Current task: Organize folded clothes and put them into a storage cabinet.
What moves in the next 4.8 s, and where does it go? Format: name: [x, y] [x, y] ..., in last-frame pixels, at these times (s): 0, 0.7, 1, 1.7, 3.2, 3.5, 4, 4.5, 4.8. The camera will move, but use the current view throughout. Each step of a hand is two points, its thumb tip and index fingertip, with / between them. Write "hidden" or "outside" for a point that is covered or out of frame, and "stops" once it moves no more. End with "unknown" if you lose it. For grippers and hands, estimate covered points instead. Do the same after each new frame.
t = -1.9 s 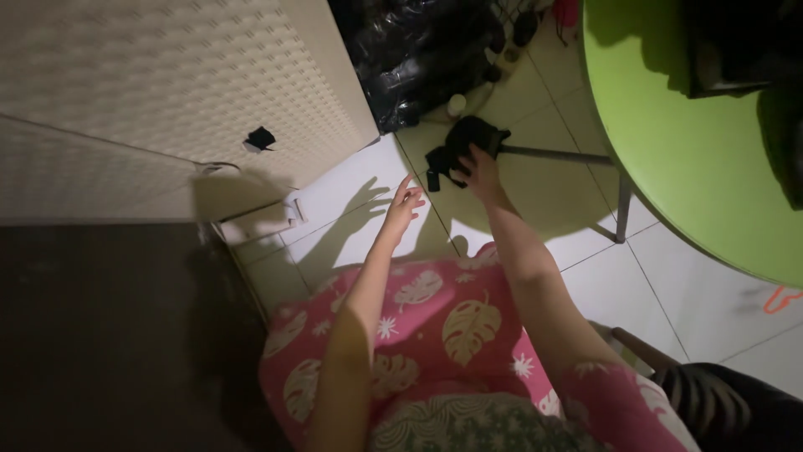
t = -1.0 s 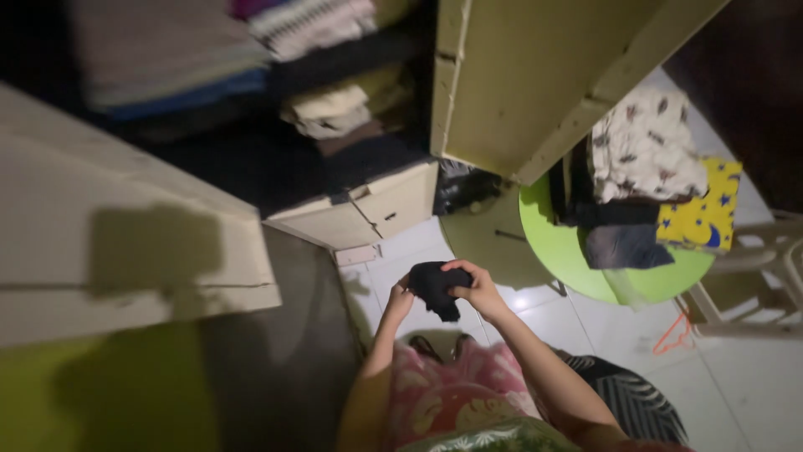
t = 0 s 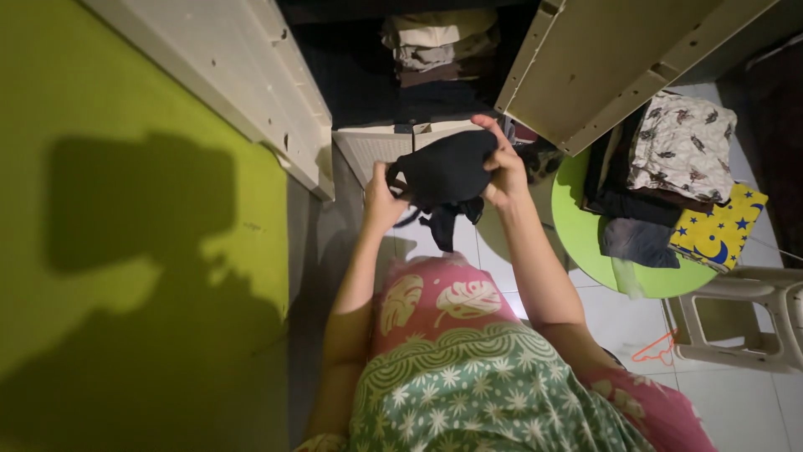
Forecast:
black bra: [444, 172] [407, 196] [420, 192] [388, 192] [375, 172] [395, 173] [386, 183] [322, 113] outside
left hand: [412, 191]/[397, 171] [374, 179]/[367, 162] [398, 203]/[397, 183] [376, 182]/[374, 163] [325, 163]/[345, 152] [365, 166]/[372, 153] [378, 201]/[355, 140] [323, 127]/[302, 93] [277, 7]/outside
right hand: [488, 168]/[476, 120] [438, 206]/[432, 177] [459, 137]/[437, 140] [403, 221]/[382, 152] [437, 189]/[415, 158] [407, 151]/[393, 143] [411, 186]/[388, 171] [362, 109]/[340, 84] outside

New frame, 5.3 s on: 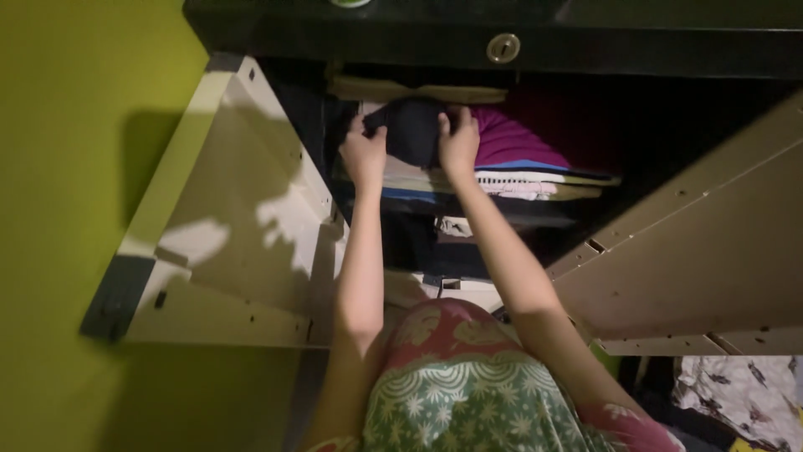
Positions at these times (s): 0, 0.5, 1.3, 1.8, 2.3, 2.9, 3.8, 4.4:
black bra: [410, 129] [394, 122] hidden hidden hidden hidden hidden hidden
small gray cloth: [679, 426] [679, 426] [679, 426] [679, 426] [679, 426] outside outside outside
left hand: [382, 121]/[372, 118] [360, 148]/[354, 126] [686, 408]/[682, 405] outside outside outside outside [710, 440]/[704, 435]
right hand: [441, 113]/[452, 107] [450, 167]/[461, 122] [700, 431]/[706, 417] outside outside outside outside outside

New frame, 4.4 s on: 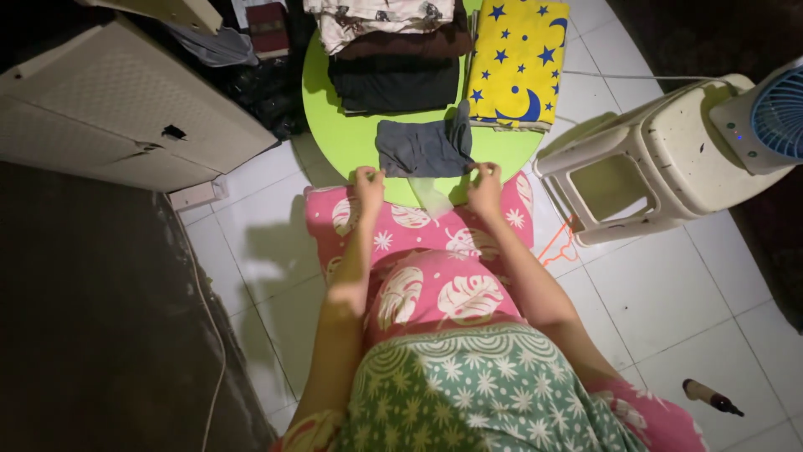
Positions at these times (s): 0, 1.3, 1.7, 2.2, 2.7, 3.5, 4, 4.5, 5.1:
small gray cloth: [424, 147] [419, 169] [418, 176] [463, 170] [489, 131] [497, 134] stops
clear plastic wrapper: [430, 196] [430, 196] [430, 196] [430, 196] [430, 196] [416, 210] [492, 193] [630, 236] [705, 206]
small dark clip: hidden hidden hidden [388, 202] [388, 202] [454, 206] [492, 208] [631, 240] [693, 206]
left hand: [385, 171]/[381, 170] [399, 175]/[396, 172] [412, 176]/[407, 164] [452, 155]/[454, 146] [467, 139]/[456, 126] [391, 220]/[381, 192] [487, 206]/[487, 179] [597, 244]/[614, 228] [629, 237]/[654, 215]
right hand: [470, 182]/[471, 163] [441, 165]/[422, 162] [440, 178]/[435, 167] [487, 159]/[488, 144] [510, 122]/[528, 107] [406, 205]/[407, 204] [501, 197]/[501, 181] [623, 251]/[631, 241] [639, 243]/[690, 236]

